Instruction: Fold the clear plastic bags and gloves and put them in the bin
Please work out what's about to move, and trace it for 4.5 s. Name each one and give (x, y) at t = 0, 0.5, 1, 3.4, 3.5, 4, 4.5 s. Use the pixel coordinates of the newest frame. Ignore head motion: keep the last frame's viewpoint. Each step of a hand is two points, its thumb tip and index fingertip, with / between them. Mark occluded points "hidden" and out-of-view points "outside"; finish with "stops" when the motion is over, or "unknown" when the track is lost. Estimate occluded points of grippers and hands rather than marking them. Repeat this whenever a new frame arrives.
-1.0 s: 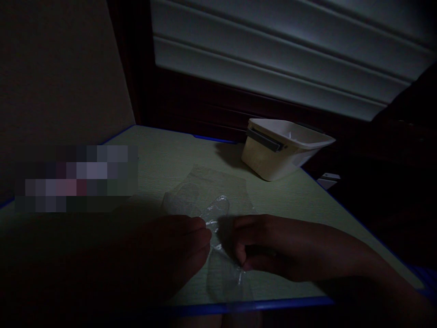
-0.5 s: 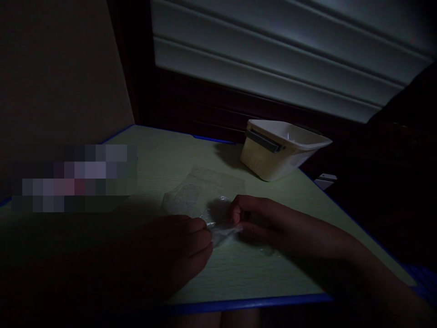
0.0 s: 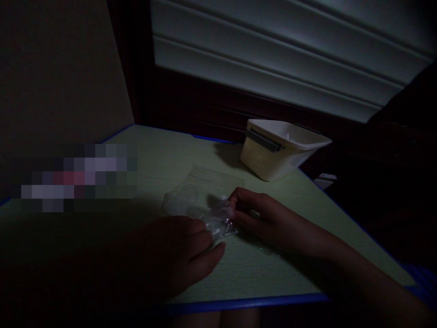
left hand: (213, 250)/(209, 255) (203, 246)/(201, 262) unknown
right hand: (227, 215)/(231, 219) (234, 258)/(234, 235) (228, 231)/(226, 230) (218, 245)/(218, 250) stops

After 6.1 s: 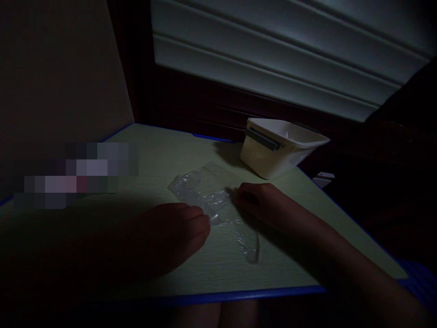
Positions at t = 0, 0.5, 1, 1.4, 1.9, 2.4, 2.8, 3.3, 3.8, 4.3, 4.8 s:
clear plastic glove: (215, 200) (215, 201) (214, 204) (212, 206) (212, 208) (210, 209) (210, 207) (211, 203) (212, 204) (210, 199) (208, 197)
left hand: (198, 227)/(200, 238) (195, 226)/(190, 237) (196, 230)/(197, 240) (195, 230)/(190, 243) (193, 223)/(197, 239) (190, 224)/(194, 238) (191, 224)/(190, 244) (195, 243)/(205, 234) (193, 235)/(194, 246) (194, 225)/(193, 233) (195, 206)/(192, 221)
right hand: (236, 201)/(238, 208) (241, 198)/(243, 203) (234, 208)/(233, 211) (243, 198)/(240, 203) (235, 209)/(235, 219) (228, 246)/(226, 244) (227, 247)/(229, 259) (229, 239)/(230, 246) (226, 251)/(222, 221) (229, 228)/(224, 230) (218, 224)/(216, 220)

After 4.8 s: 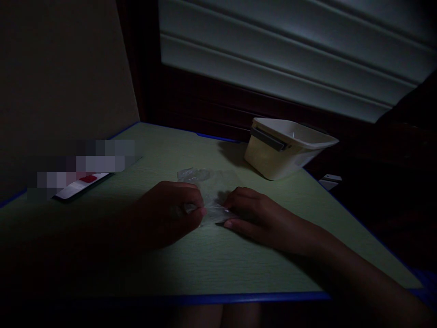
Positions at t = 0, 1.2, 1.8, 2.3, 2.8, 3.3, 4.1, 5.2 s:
clear plastic glove: (213, 197) (211, 197) (211, 196) (210, 194) (217, 194) (218, 194) (217, 214) (224, 237)
left hand: (199, 205)/(196, 220) (198, 199)/(202, 192) (192, 208)/(191, 214) (195, 216)/(193, 218) (195, 216)/(192, 217) (199, 220)/(192, 219) (197, 195)/(191, 204) (211, 234)/(197, 228)
right hand: (222, 225)/(220, 220) (222, 206)/(230, 212) (221, 209)/(222, 204) (223, 215)/(216, 201) (238, 249)/(229, 207) (267, 220)/(259, 217) (230, 204)/(232, 200) (231, 190)/(229, 189)

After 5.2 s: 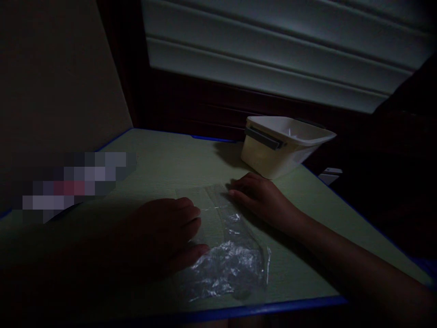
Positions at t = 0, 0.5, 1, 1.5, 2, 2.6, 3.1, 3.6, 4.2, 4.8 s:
clear plastic glove: (222, 244) (221, 233) (220, 226) (218, 225) (216, 229) (214, 233) (214, 233) (209, 235) (211, 232) (210, 211)
left hand: (207, 244)/(193, 236) (195, 201)/(195, 191) (194, 195)/(193, 183) (191, 195)/(191, 192) (185, 199)/(185, 202) (181, 200)/(184, 212) (174, 210)/(183, 215) (173, 212)/(181, 217) (173, 213)/(181, 216) (194, 194)/(185, 180)
right hand: (228, 194)/(226, 192) (226, 192)/(232, 191) (231, 185)/(237, 172) (226, 191)/(229, 187) (227, 193)/(234, 191) (232, 197)/(233, 201) (241, 195)/(229, 203) (216, 219)/(191, 206) (238, 197)/(230, 198) (234, 186)/(237, 188)

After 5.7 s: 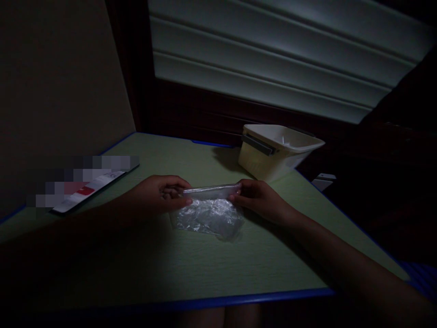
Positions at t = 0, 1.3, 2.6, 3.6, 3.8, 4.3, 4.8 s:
left hand: (191, 200)/(190, 194) (183, 198)/(185, 201) (176, 199)/(187, 207) (171, 205)/(183, 211) (169, 205)/(183, 211) (178, 198)/(189, 200) (188, 206)/(191, 196)
right hand: (225, 200)/(235, 200) (228, 199)/(234, 201) (233, 205)/(221, 209) (237, 209)/(215, 207) (252, 206)/(230, 210) (231, 200)/(231, 201) (235, 194)/(235, 196)

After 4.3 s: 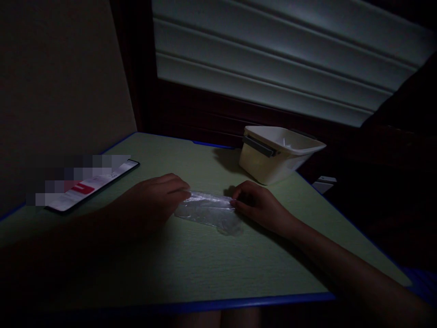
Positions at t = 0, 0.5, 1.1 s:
left hand: (178, 199)/(189, 201) (188, 207)/(191, 197) (185, 205)/(189, 198)

